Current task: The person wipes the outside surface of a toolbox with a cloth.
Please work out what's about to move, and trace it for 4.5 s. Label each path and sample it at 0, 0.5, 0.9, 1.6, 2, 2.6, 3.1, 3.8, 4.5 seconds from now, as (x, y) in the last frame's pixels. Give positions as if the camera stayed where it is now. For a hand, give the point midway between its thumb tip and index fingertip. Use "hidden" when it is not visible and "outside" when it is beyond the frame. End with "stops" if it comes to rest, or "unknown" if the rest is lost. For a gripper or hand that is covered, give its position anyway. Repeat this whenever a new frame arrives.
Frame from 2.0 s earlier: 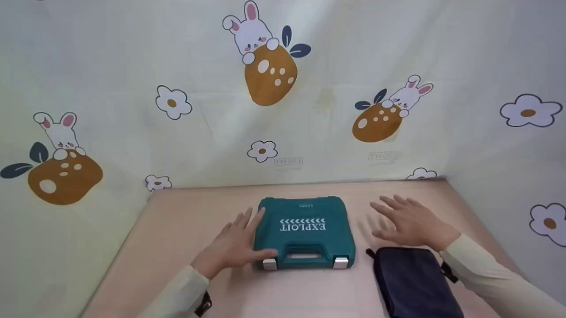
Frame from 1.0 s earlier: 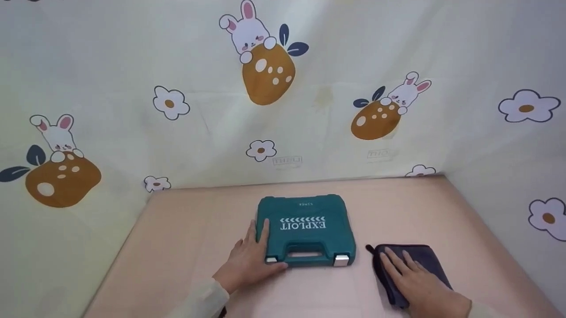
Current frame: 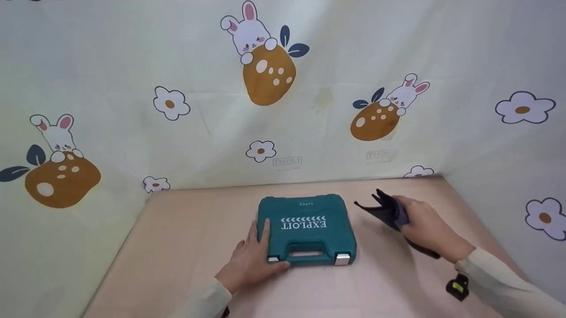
dark purple-gray folded cloth: (395, 218) (344, 189) (338, 197) (317, 194) (296, 191) (283, 199) (283, 197) (284, 196) (296, 194)
right hand: (392, 213) (342, 194) (317, 194) (296, 193) (280, 188) (263, 199) (264, 203) (264, 203) (279, 204)

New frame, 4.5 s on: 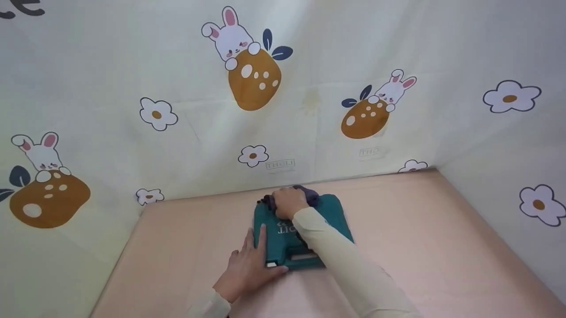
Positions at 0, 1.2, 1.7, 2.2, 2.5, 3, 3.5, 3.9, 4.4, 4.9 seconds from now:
dark purple-gray folded cloth: (291, 197) (328, 192) (334, 193) (341, 196) (345, 200) (348, 206) (352, 213) (356, 222) (359, 231) (361, 237)
right hand: (275, 208) (321, 201) (331, 202) (337, 204) (340, 208) (343, 214) (345, 222) (346, 230) (349, 238) (350, 245)

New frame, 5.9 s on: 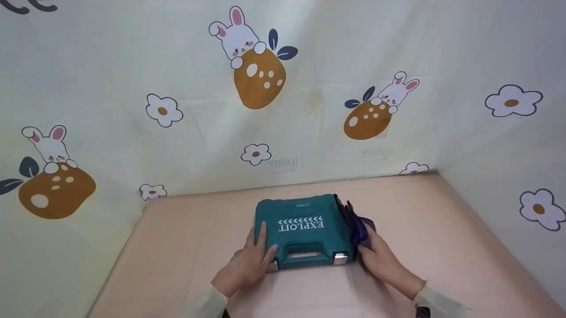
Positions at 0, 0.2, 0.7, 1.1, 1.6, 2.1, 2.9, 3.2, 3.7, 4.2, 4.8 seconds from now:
dark purple-gray folded cloth: (357, 227) (352, 219) (331, 199) (306, 191) (290, 189) (272, 187) (277, 207) (281, 206) (297, 204) (313, 202) (324, 201)
right hand: (354, 233) (350, 225) (327, 205) (304, 196) (288, 195) (273, 187) (268, 217) (273, 216) (290, 214) (304, 211) (316, 207)

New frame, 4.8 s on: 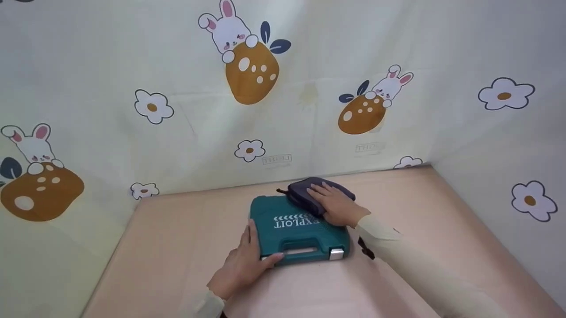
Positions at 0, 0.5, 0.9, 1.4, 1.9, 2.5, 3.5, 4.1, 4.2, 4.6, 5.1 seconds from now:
dark purple-gray folded cloth: (319, 196) (320, 198) (313, 202) (281, 213) (276, 218) (283, 219) (324, 206) (333, 207) (336, 209) (340, 218) (335, 221)
right hand: (312, 203) (311, 209) (302, 213) (272, 227) (269, 233) (285, 232) (327, 220) (335, 221) (335, 222) (332, 228) (319, 233)

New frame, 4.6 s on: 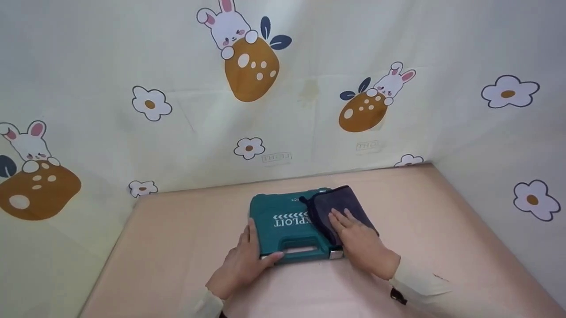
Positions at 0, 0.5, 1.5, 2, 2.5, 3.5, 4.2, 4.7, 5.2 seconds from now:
dark purple-gray folded cloth: (341, 216) (335, 220) (284, 231) (285, 238) (292, 248) (309, 251) (294, 255) (283, 268) (290, 267)
right hand: (332, 227) (319, 232) (268, 247) (277, 259) (290, 269) (309, 272) (292, 274) (270, 294) (285, 295)

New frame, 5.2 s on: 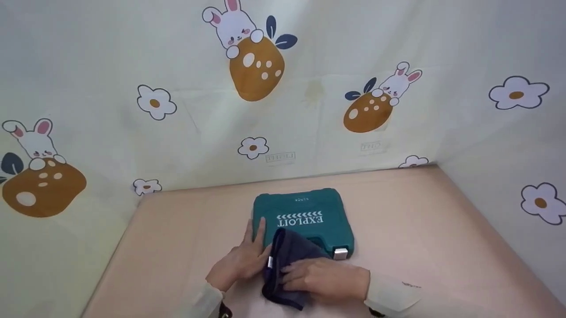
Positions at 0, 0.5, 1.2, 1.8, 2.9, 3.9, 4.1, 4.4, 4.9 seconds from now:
dark purple-gray folded cloth: (294, 268) (308, 265) (322, 263) (335, 263) (349, 196) (251, 203) (238, 200) (244, 202) (252, 202)
left hand: (266, 233) (269, 236) (271, 236) (270, 236) (284, 219) (239, 192) (232, 190) (242, 194) (248, 210)
right hand: (288, 295) (306, 289) (325, 285) (339, 283) (352, 192) (312, 242) (317, 237) stops

